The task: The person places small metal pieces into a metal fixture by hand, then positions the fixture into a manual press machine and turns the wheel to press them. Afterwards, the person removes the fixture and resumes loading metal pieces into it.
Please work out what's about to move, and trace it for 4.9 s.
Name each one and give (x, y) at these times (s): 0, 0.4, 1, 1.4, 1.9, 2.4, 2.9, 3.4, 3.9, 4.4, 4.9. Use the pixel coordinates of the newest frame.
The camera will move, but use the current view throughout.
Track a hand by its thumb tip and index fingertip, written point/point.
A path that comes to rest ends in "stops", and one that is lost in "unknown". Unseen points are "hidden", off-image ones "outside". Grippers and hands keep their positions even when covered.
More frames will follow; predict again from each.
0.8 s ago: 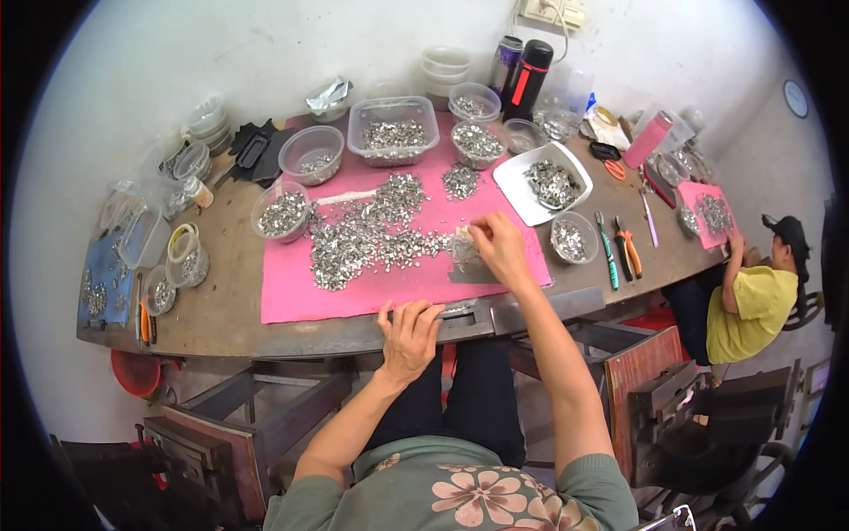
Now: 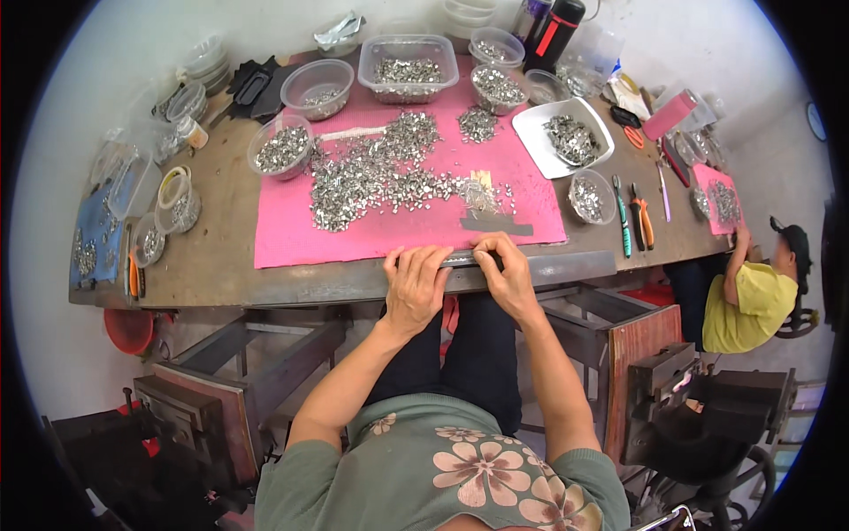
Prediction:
left hand: (446, 269)/(447, 246) (446, 271)/(448, 248) (447, 272)/(448, 249) (431, 173)/(430, 168) (432, 149)/(429, 146) (445, 216)/(441, 214) (441, 224)/(440, 219) (435, 235)/(433, 231) (455, 256)/(453, 251) (455, 258)/(454, 252) (454, 264)/(457, 253)
right hand: (478, 253)/(481, 251) (475, 255)/(477, 253) (475, 259)/(477, 256) (460, 167)/(470, 164) (478, 182)/(482, 179) (472, 256)/(474, 254) (481, 250)/(482, 245) (467, 209)/(467, 205) (476, 215)/(481, 214) (481, 254)/(486, 252) (478, 254)/(482, 251)

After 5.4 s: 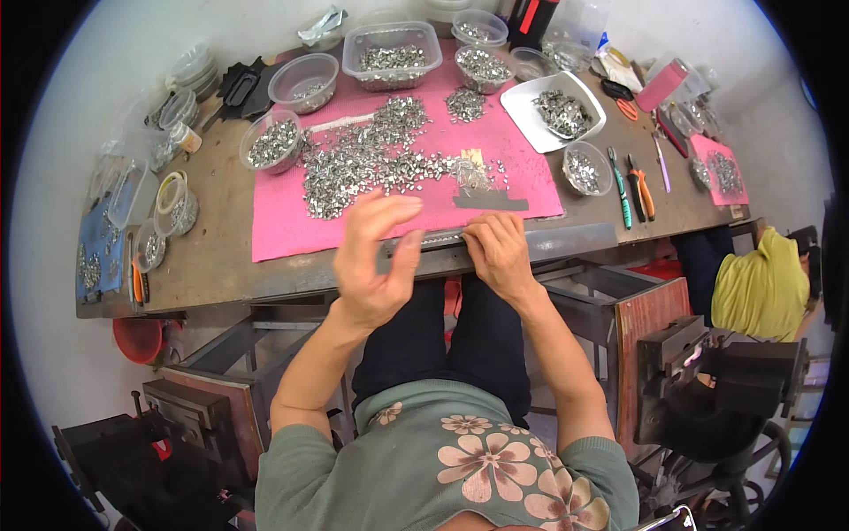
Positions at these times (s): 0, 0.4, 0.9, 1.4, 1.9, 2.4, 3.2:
left hand: (418, 233)/(411, 208) outside/(132, 523) outside unknown
right hand: (469, 236)/(470, 232) (644, 294)/(671, 211) (725, 303)/(720, 212) unknown

